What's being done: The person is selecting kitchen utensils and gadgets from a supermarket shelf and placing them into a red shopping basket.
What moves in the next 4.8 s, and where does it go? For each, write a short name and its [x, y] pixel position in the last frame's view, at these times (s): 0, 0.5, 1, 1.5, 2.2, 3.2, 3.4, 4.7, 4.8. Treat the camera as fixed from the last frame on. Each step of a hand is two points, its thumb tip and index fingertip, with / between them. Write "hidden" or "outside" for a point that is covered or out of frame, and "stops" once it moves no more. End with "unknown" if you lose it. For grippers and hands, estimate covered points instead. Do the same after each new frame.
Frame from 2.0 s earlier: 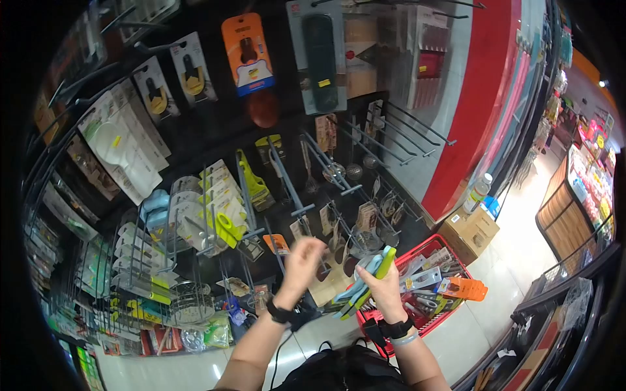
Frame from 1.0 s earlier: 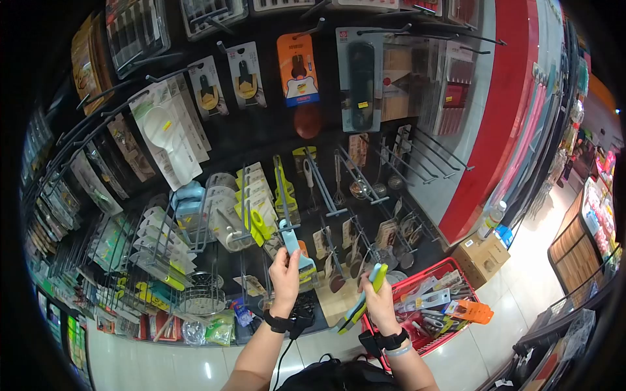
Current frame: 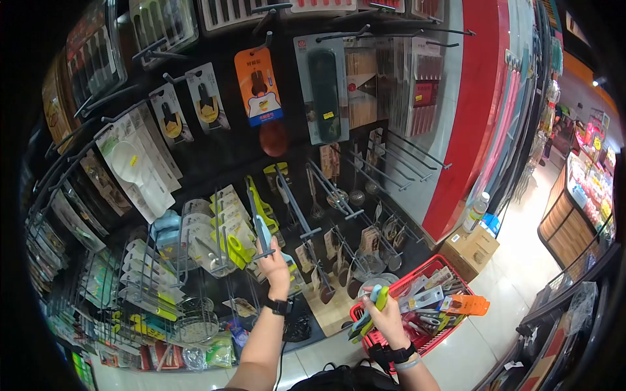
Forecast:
light blue peeler: [269, 243] [264, 219] stops
light blue peeler: [365, 310] [357, 309] [327, 298] [281, 275] [262, 221] stops
lime green peeler: [372, 310] [365, 309] [333, 302] [333, 312] [356, 312] [282, 283] [280, 274] [254, 224] [254, 224]
left hand: [269, 237]/[265, 233] [278, 238]/[271, 233] [322, 310]/[320, 301] [279, 275]/[279, 270] [264, 226]/[263, 225] [282, 271]/[283, 271] [276, 258]/[277, 260] [293, 303]/[293, 295] [295, 307]/[294, 300]
right hand: [365, 299]/[365, 290] [355, 294]/[356, 284] [314, 300]/[314, 286] [318, 306]/[318, 287] [344, 301]/[345, 300] [336, 304]/[330, 301] [367, 303]/[361, 301] [472, 307]/[479, 308] [471, 303]/[475, 305]

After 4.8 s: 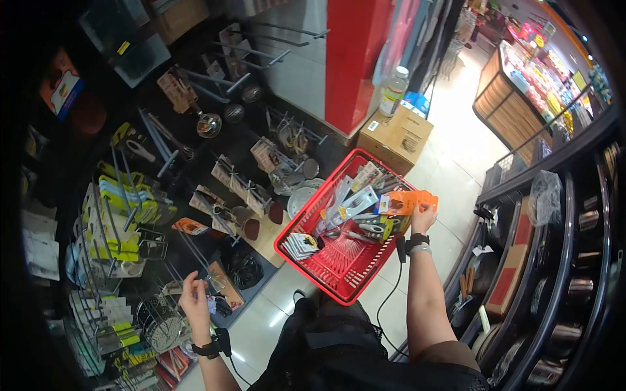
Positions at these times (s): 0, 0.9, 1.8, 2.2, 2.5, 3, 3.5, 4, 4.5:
fork on white card: [352, 207] [352, 207] [355, 200] [358, 198] [359, 198] [303, 198] [239, 263] [160, 351] hidden
fork on white card: [338, 195] [338, 195] [336, 204] [342, 204] [349, 198] [316, 198] [267, 223] [198, 331] [174, 385]
left hand: [202, 283]/[198, 274] [227, 316]/[223, 308] [234, 315]/[231, 307] [236, 311]/[233, 303] [242, 301]/[239, 293] [284, 278]/[266, 248] [247, 319]/[246, 309] [189, 380]/[184, 371] unknown
right hand: [418, 204]/[423, 205] [332, 209]/[357, 212] [335, 207]/[345, 206] [341, 207]/[350, 204] [356, 201]/[365, 196] [334, 221]/[337, 192] [268, 249]/[258, 241] [203, 346]/[197, 334] outside/[172, 380]

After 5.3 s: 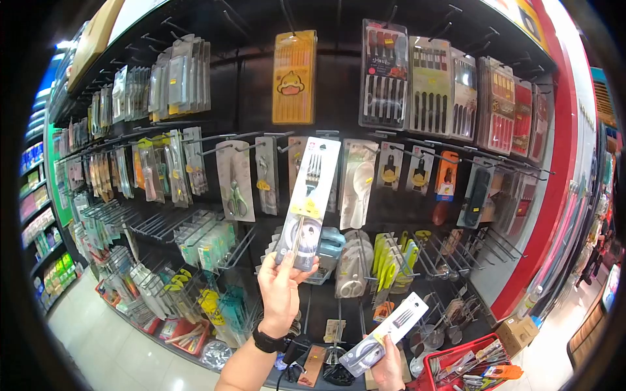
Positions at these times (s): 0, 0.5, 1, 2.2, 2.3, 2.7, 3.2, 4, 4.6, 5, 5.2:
fork on white card: [309, 203] [330, 187] [331, 180] hidden hidden hidden hidden hidden hidden hidden hidden
fork on white card: [383, 334] [397, 320] [407, 313] [326, 202] [326, 203] [326, 191] [348, 186] stops
left hand: [290, 251]/[294, 255] [310, 227]/[315, 228] [317, 220]/[323, 223] [318, 248]/[313, 232] [316, 243]/[307, 223] [323, 217]/[308, 203] [333, 234]/[330, 228] [342, 372]/[347, 368] [407, 364]/[402, 362] [398, 372]/[396, 370] [408, 372]/[406, 368]
right hand: [390, 335]/[379, 331] [394, 328]/[389, 321] [397, 328]/[391, 321] [353, 325]/[346, 312] [355, 329]/[346, 320] [370, 333]/[362, 323] [436, 339]/[432, 331] [479, 369]/[477, 368] [473, 350]/[470, 353] [479, 354]/[474, 355] [495, 348]/[490, 350]

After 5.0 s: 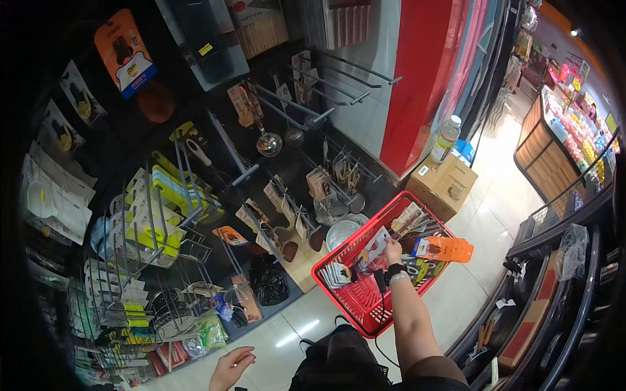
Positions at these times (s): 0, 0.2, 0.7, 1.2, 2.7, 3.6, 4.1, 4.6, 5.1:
fork on pale blue card: [373, 250] [381, 253] [215, 353] [89, 348] [47, 238] [39, 235] stops
left hand: [250, 357]/[252, 349] [259, 358]/[258, 347] [236, 369]/[216, 341] [121, 386]/[118, 380] [62, 279]/[68, 267] [176, 373]/[176, 363] [198, 369]/[197, 357] [201, 365]/[200, 354] [222, 368]/[223, 357]
right hand: [389, 238]/[384, 239] [406, 238]/[401, 238] [295, 349]/[276, 341] [166, 390]/[146, 356] [385, 298]/[381, 284] [321, 271]/[341, 263] [326, 273]/[338, 266] [336, 273]/[344, 267] [365, 271]/[369, 270]

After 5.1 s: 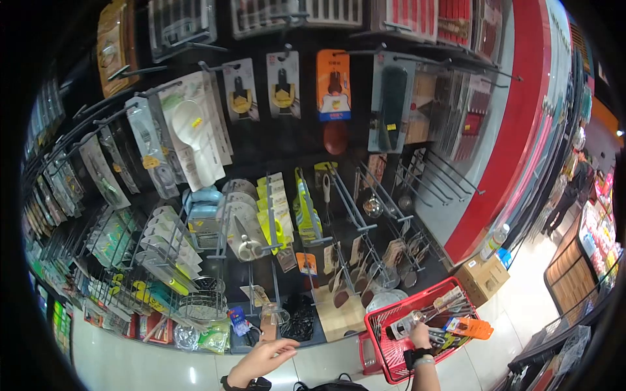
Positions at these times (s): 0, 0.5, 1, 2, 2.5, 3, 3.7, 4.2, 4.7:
black rice paddle on card: [405, 326] [345, 338] [247, 381] [221, 280] [267, 254] [209, 193] [200, 140] [234, 116] [236, 114]
black rice paddle on card: hidden [345, 342] [245, 386] [219, 289] [302, 267] [304, 261] [349, 265] [372, 271] [352, 272]
black rice paddle on card: hidden [358, 336] [286, 375] [269, 279] [339, 261] [334, 257] [363, 260] [383, 265] [381, 269]
left hand: [297, 355]/[300, 347] [289, 328]/[315, 338] [243, 375]/[263, 376] [241, 312]/[210, 295] [259, 317]/[259, 309] [213, 271]/[222, 283] [208, 201]/[219, 219] [236, 166]/[240, 178] [275, 249]/[277, 264]
right hand: [414, 326]/[416, 327] [405, 329]/[391, 326] [315, 343]/[301, 339] [263, 302]/[247, 282] [293, 290]/[301, 273] [328, 285]/[314, 266] [365, 286]/[346, 265] [374, 287]/[364, 268] [367, 289]/[358, 273]

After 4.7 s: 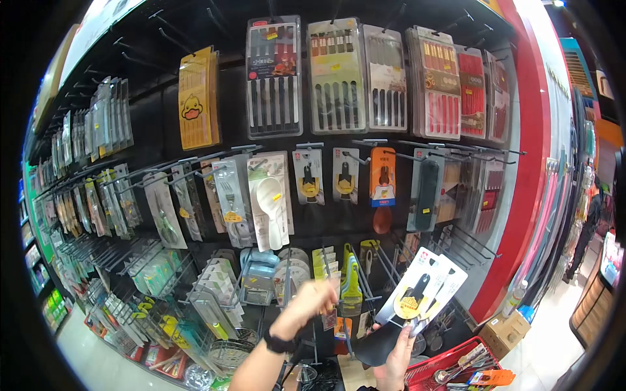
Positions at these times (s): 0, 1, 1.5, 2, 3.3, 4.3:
black rice paddle on card: [404, 307] [358, 220] [342, 194] stops
black rice paddle on card: [420, 312] [426, 309] [440, 312] [419, 311] [304, 209] [305, 190]
left hand: [342, 297]/[340, 310] [348, 264]/[348, 280] [337, 225]/[337, 238] [354, 293]/[355, 298] [296, 241]/[301, 250] [305, 288]/[297, 273]
right hand: [409, 326]/[402, 317] [420, 329]/[407, 322] [439, 329]/[421, 323] [421, 330]/[399, 317] [420, 332]/[405, 322] [411, 372]/[416, 378]

